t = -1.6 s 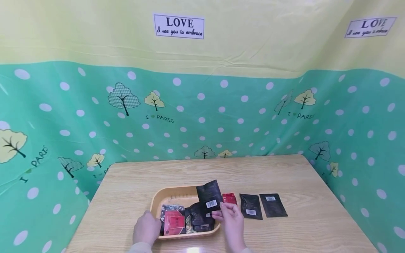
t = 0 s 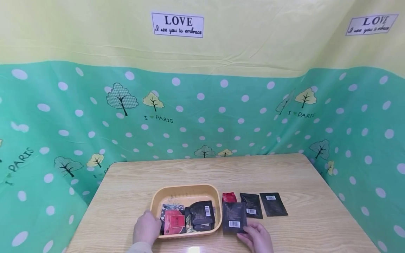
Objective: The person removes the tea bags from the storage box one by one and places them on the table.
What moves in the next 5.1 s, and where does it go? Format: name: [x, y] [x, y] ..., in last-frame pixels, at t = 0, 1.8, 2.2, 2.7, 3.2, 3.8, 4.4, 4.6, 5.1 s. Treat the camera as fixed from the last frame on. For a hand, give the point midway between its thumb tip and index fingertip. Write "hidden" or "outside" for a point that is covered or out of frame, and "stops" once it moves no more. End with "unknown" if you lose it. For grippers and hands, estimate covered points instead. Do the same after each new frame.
black tea bag with barcode: [235, 217] [233, 239] [232, 240] [231, 239] [224, 240] stops
right hand: [243, 229] [244, 250] [242, 250] [244, 250] [243, 250] [227, 229] [204, 217] [198, 216] [194, 217]

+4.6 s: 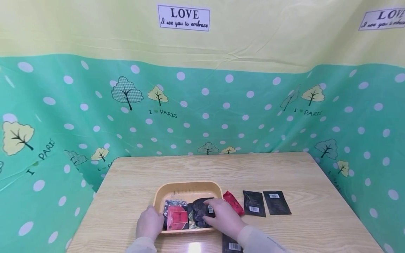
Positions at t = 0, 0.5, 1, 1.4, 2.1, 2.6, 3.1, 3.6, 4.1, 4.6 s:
pink floral and black tea bag: [202, 209] [199, 210] [198, 209] [199, 206] [202, 196] [210, 198] [224, 202] [231, 208] [235, 211] [244, 215]
right hand: [201, 213] [197, 214] [197, 214] [199, 212] [202, 197] [211, 197] [225, 201] [232, 206] [237, 208] [245, 214]

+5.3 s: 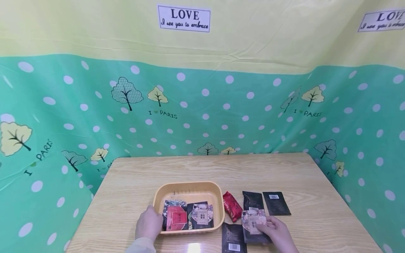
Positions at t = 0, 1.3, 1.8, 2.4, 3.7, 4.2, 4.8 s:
pink floral and black tea bag: [256, 226] [259, 234] [259, 235] [257, 236] [255, 228] stops
right hand: [257, 224] [262, 235] [262, 236] [263, 236] [226, 214] [208, 212] [199, 213]

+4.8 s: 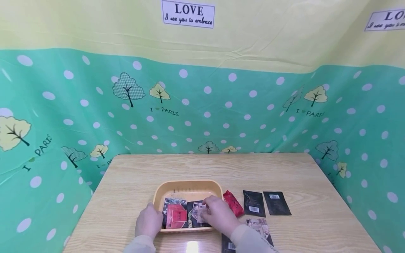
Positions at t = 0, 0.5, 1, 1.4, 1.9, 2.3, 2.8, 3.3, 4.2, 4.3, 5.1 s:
pink floral and black tea bag: [199, 214] [197, 213] [196, 213] [196, 213] [196, 213] [199, 212] [204, 208] [213, 204] [230, 204] [232, 205] [252, 209]
right hand: [199, 212] [197, 213] [197, 214] [198, 213] [197, 214] [196, 214] [202, 205] [214, 202] [232, 201] [234, 202] [253, 206]

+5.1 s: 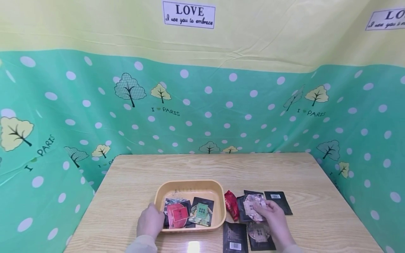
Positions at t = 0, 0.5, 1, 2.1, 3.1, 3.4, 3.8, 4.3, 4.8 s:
pink floral and black tea bag: [252, 208] [268, 211] [282, 218] [284, 228] stops
right hand: [255, 206] [272, 210] [285, 217] [288, 229] [286, 222] [274, 214] [248, 206] [212, 205] [199, 203]

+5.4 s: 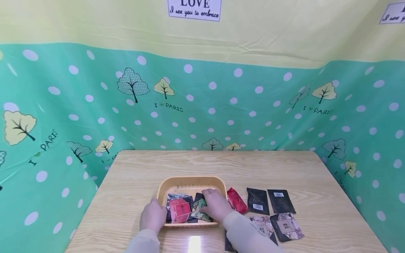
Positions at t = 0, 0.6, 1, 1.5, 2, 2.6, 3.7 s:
green and black tea bag: [200, 208] [199, 209] [199, 209] [197, 204] [201, 200] [212, 199] [235, 228]
right hand: [198, 202] [198, 206] [196, 207] [195, 203] [200, 199] [214, 196] [237, 221]

